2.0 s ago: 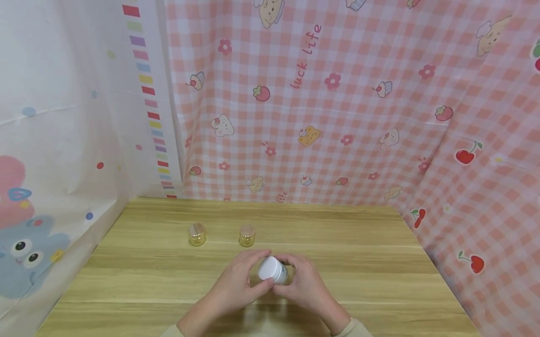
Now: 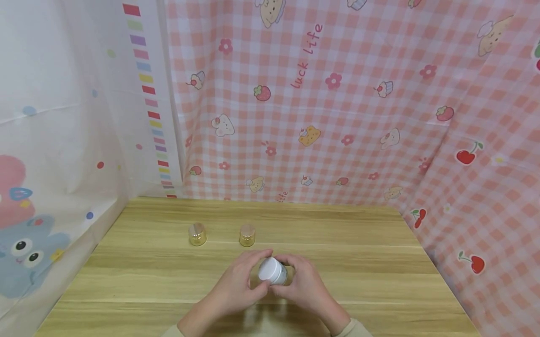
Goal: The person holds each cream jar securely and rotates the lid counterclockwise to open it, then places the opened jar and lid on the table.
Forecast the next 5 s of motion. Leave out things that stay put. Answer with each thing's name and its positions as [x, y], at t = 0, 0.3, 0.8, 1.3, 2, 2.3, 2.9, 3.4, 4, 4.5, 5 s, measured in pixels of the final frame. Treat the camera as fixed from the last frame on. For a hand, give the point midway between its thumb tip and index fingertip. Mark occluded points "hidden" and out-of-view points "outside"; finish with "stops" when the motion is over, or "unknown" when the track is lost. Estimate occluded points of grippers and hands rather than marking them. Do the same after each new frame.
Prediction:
pale green cream jar: [281, 275] [281, 275] [281, 275] [281, 275] [280, 276] [280, 275] [281, 272] [290, 264] [306, 252] [309, 247] [308, 245]
white jar lid: [270, 271] [270, 271] [270, 271] [270, 270] [269, 270] [268, 269] [265, 266] [263, 265] [269, 260] [283, 254] [286, 248]
right hand: [271, 269] [271, 269] [271, 269] [270, 269] [270, 269] [270, 269] [272, 268] [284, 259] [301, 249] [304, 243] [304, 242]

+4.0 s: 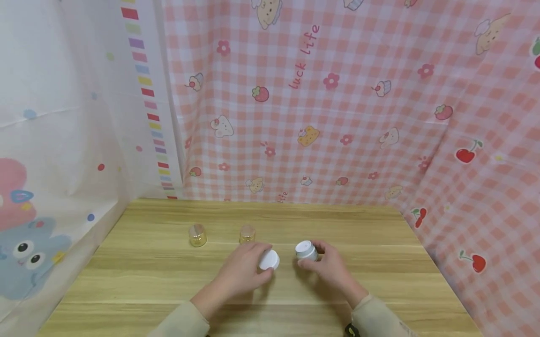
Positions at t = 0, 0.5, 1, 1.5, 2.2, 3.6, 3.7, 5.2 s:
pale green cream jar: [306, 252] [309, 247] [308, 245] [314, 246] stops
white jar lid: [268, 260] [283, 255] [285, 249] [290, 249] stops
left hand: [270, 253] [284, 249] [287, 244] [289, 246] [292, 244] [284, 247] [280, 248] [238, 258]
right hand: [301, 249] [304, 244] [304, 242] [309, 245] [312, 244] [315, 237] [316, 237] [265, 253]

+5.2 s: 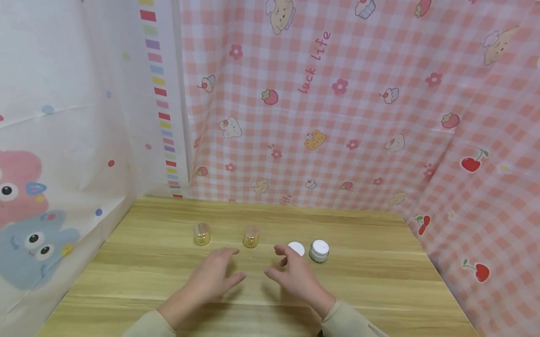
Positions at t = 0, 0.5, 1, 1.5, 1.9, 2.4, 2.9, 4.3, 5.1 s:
small gold cream jar: [251, 241] [251, 241] [251, 240] [251, 239] [252, 239] [262, 251] [278, 279] [279, 283] [281, 282]
gold jar lid: [251, 232] [251, 232] [251, 233] [251, 232] [251, 233] [259, 245] [269, 274] [272, 275] [275, 276]
left hand: [242, 258] [236, 250] [235, 247] [237, 246] [234, 248] [239, 250] [269, 266] [276, 269] [275, 269]
right hand: [269, 254] [263, 243] [253, 237] [249, 236] [248, 238] [257, 250] [265, 278] [266, 279] [271, 276]

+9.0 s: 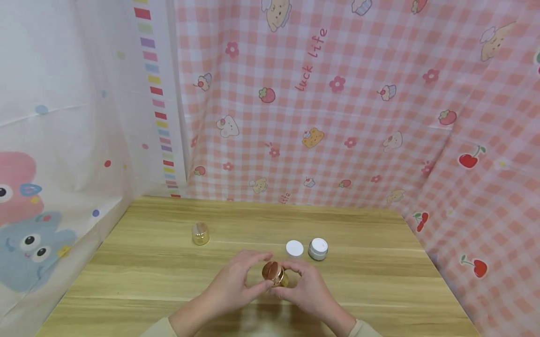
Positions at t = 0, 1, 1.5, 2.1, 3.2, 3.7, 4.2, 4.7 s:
gold jar lid: [272, 272] [274, 272] [272, 272] [272, 272] [272, 273] [271, 273] [270, 275] [259, 268]

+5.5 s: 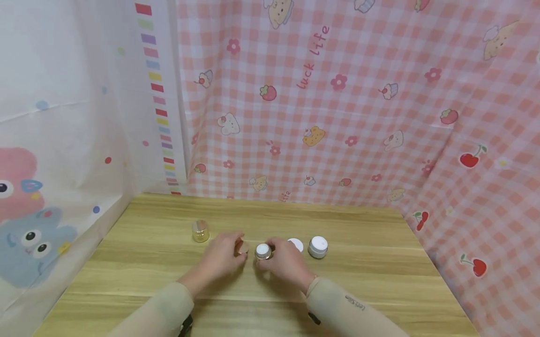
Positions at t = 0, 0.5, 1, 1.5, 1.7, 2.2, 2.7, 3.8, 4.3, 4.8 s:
small gold cream jar: [263, 254] [256, 244] stops
gold cream jar with lid: [200, 231] [200, 231] [200, 231] [200, 231] [200, 231] [200, 231] [200, 229] [253, 279] [265, 280] [266, 279]
left hand: [245, 243] [241, 240] [240, 236] [239, 236] [228, 241] [201, 233] [204, 229] [257, 278] [268, 277] [272, 278]
right hand: [259, 253] [254, 243] [253, 238] [258, 234] [259, 238] [231, 265] [225, 261] [256, 275] [269, 272] [270, 272]

